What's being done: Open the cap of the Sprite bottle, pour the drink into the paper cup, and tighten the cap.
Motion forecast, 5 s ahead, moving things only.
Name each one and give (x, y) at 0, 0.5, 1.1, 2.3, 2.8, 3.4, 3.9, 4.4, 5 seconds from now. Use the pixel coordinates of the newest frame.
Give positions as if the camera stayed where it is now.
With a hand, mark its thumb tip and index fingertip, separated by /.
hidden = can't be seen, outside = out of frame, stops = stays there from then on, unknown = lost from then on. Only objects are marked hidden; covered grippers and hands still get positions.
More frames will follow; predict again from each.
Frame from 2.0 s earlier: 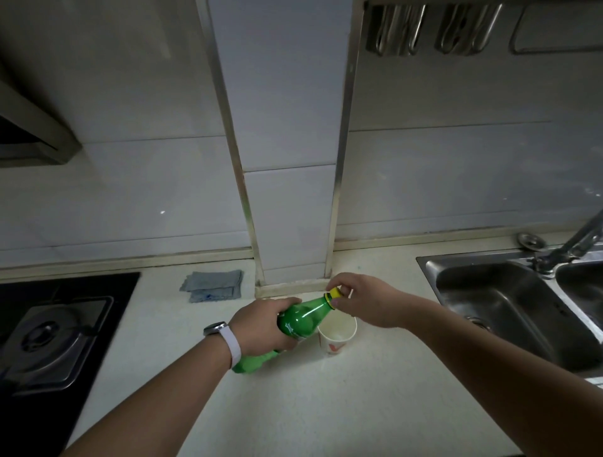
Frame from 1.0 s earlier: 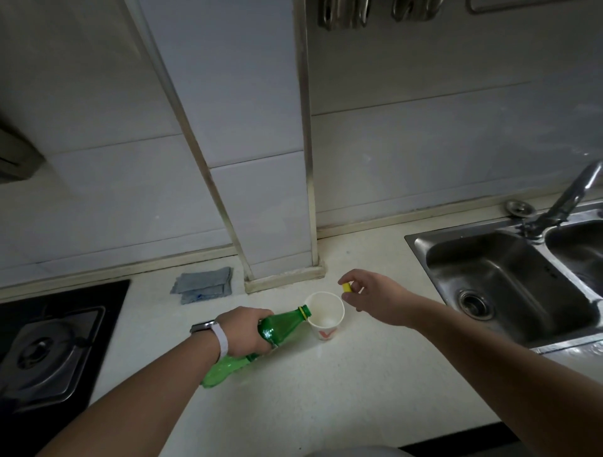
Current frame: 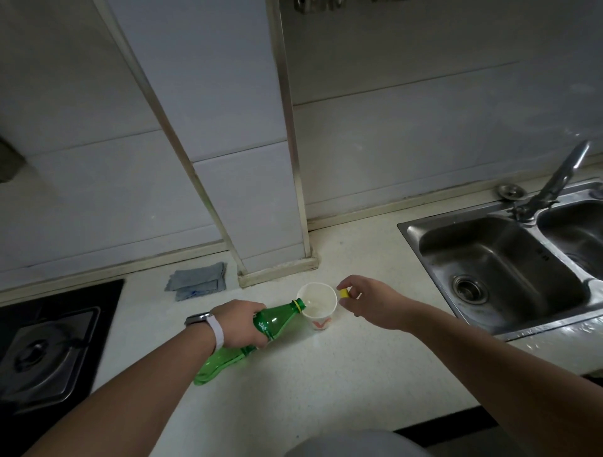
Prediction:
green Sprite bottle: (247, 341) (246, 343) (244, 342) (262, 311) (247, 322) (236, 346) (233, 357) (239, 358) (243, 358)
yellow bottle cap: (344, 293) (346, 295) (348, 286) (290, 254) (268, 274) (251, 311) (247, 315) (255, 320) (260, 320)
left hand: (266, 344)/(267, 330) (269, 344)/(268, 328) (266, 343)/(265, 326) (279, 323)/(269, 275) (263, 329)/(253, 283) (252, 361)/(245, 306) (247, 372)/(241, 315) (251, 372)/(251, 324) (251, 372)/(252, 322)
right hand: (340, 299)/(338, 290) (343, 300)/(340, 292) (345, 291)/(344, 282) (289, 262)/(283, 246) (262, 285)/(261, 273) (239, 296)/(277, 304) (235, 326)/(245, 298) (244, 326)/(263, 317) (258, 324)/(250, 312)

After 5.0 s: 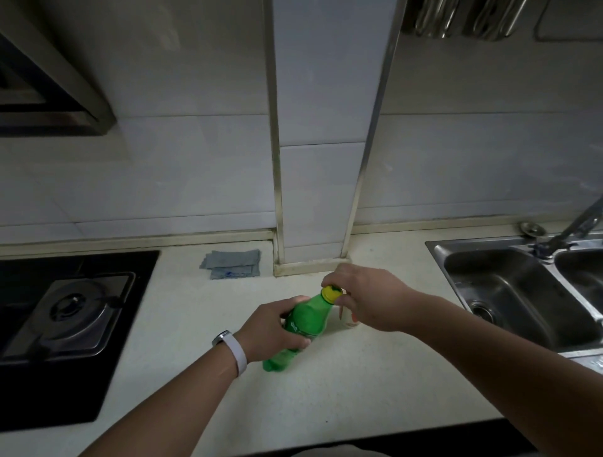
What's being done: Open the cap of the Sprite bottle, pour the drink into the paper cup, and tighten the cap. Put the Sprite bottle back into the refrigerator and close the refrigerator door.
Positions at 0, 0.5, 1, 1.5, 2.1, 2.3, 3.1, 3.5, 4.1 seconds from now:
green Sprite bottle: (300, 331) (298, 314) (296, 312) (321, 269) (368, 245) (358, 258) outside hidden hidden
yellow bottle cap: (332, 293) (325, 271) (326, 266) (315, 199) (348, 155) (332, 164) outside hidden hidden
left hand: (307, 344)/(310, 300) (311, 325)/(308, 281) (310, 315)/(303, 275) (332, 269)/(323, 241) (377, 241)/(368, 209) (374, 251)/(347, 217) outside unknown
right hand: (331, 295)/(321, 285) (327, 275)/(313, 260) (324, 261)/(327, 259) (342, 279)/(340, 240) (373, 274)/(387, 223) (360, 287)/(371, 234) outside unknown

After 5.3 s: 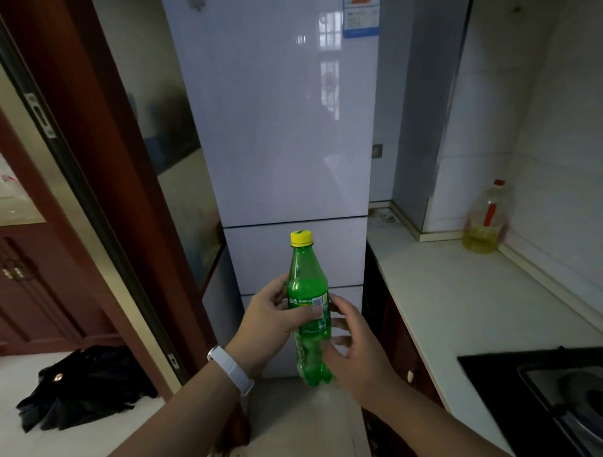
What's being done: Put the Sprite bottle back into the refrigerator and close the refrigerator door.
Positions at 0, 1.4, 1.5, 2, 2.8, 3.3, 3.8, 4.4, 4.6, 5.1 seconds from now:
green Sprite bottle: (310, 313) (234, 208) (231, 209) (212, 206) (205, 211) (196, 214) (176, 245) (224, 268) (254, 268) (335, 260)
yellow bottle cap: (301, 237) (222, 173) (219, 175) (197, 178) (189, 181) (182, 181) (172, 204) (231, 221) (262, 218) (343, 209)
white upper refrigerator door: (283, 99) (283, 99) (283, 99) (283, 99) (247, 118) (238, 123) (237, 142) (288, 153) (327, 153) (396, 140)
left hand: (319, 312)/(313, 281) (242, 206)/(235, 196) (237, 207)/(230, 197) (219, 204)/(209, 192) (213, 209)/(201, 196) (204, 210)/(194, 200) (184, 245)/(182, 228) (231, 272)/(233, 249) (259, 272)/(263, 249) (338, 265)/(348, 244)
right hand: (317, 339)/(325, 295) (241, 218)/(239, 199) (241, 215)/(237, 201) (233, 195)/(226, 191) (215, 186)/(219, 183) (209, 199)/(210, 194) (217, 216)/(223, 217) (280, 260)/(272, 242) (317, 266)/(310, 241) (397, 258)/(434, 224)

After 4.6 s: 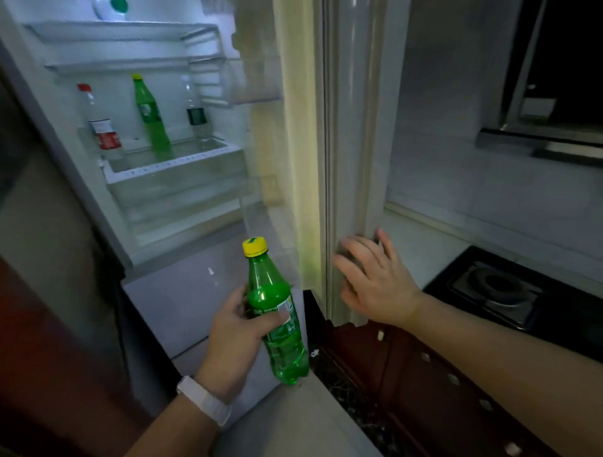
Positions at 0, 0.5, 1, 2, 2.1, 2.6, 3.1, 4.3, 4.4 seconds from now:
green Sprite bottle: (275, 315) (368, 261) (404, 230) (331, 200) (314, 194) (219, 159) (181, 123) (139, 120) (141, 120)
yellow bottle cap: (254, 246) (370, 194) (413, 167) (328, 138) (308, 132) (201, 102) (158, 72) (120, 76) (125, 76)
white upper refrigerator door: (306, 141) (336, 124) (339, 114) (344, 114) stops
left hand: (287, 317)/(273, 285) (384, 264)/(367, 238) (415, 234)/(403, 208) (345, 199)/(328, 180) (326, 190)/(308, 174) (227, 154)/(216, 135) (188, 117)/(172, 104) (147, 114)/(132, 103) (149, 117)/(132, 101)
right hand: (346, 275)/(335, 251) (408, 236)/(432, 193) (433, 208)/(451, 172) (371, 184)/(358, 177) (343, 181)/(333, 173) (225, 171)/(224, 161) (191, 137)/(188, 125) (150, 130)/(149, 121) (151, 131)/(151, 123)

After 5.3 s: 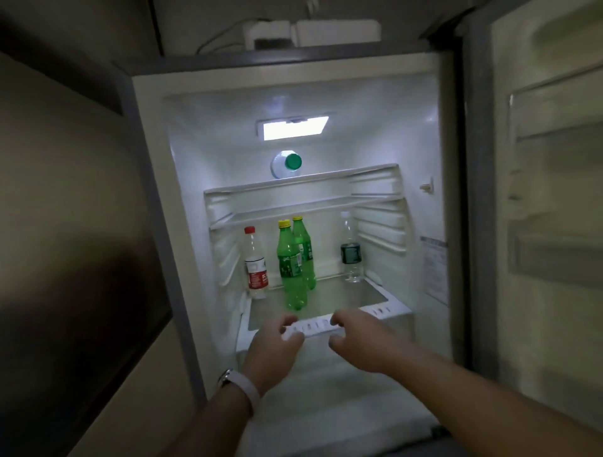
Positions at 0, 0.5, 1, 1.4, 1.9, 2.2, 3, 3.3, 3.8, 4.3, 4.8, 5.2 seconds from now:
white upper refrigerator door: (542, 236) (542, 236) (542, 236) (542, 236) (542, 236) outside hidden hidden hidden hidden (361, 332) (329, 307)
left hand: (300, 331)/(298, 317) (368, 426)/(361, 385) outside unknown
right hand: (328, 333)/(329, 317) (403, 413)/(405, 386) outside unknown

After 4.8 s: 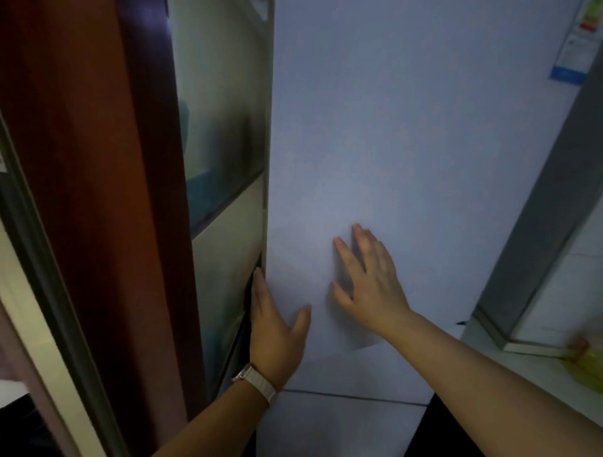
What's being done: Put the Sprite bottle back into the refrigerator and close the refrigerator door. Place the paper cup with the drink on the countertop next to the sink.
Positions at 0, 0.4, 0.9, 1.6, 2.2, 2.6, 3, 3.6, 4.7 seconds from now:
white upper refrigerator door: (405, 165) (387, 165) (379, 168) (390, 174) (390, 174) (390, 174) hidden hidden hidden
left hand: (310, 305)/(261, 267) (302, 266)/(256, 241) (297, 243)/(261, 223) (304, 276)/(276, 259) (419, 404)/(414, 390) outside unknown
right hand: (335, 282)/(341, 238) (330, 268)/(326, 226) (325, 256)/(318, 223) (338, 275)/(338, 259) (523, 432)/(524, 421) unknown

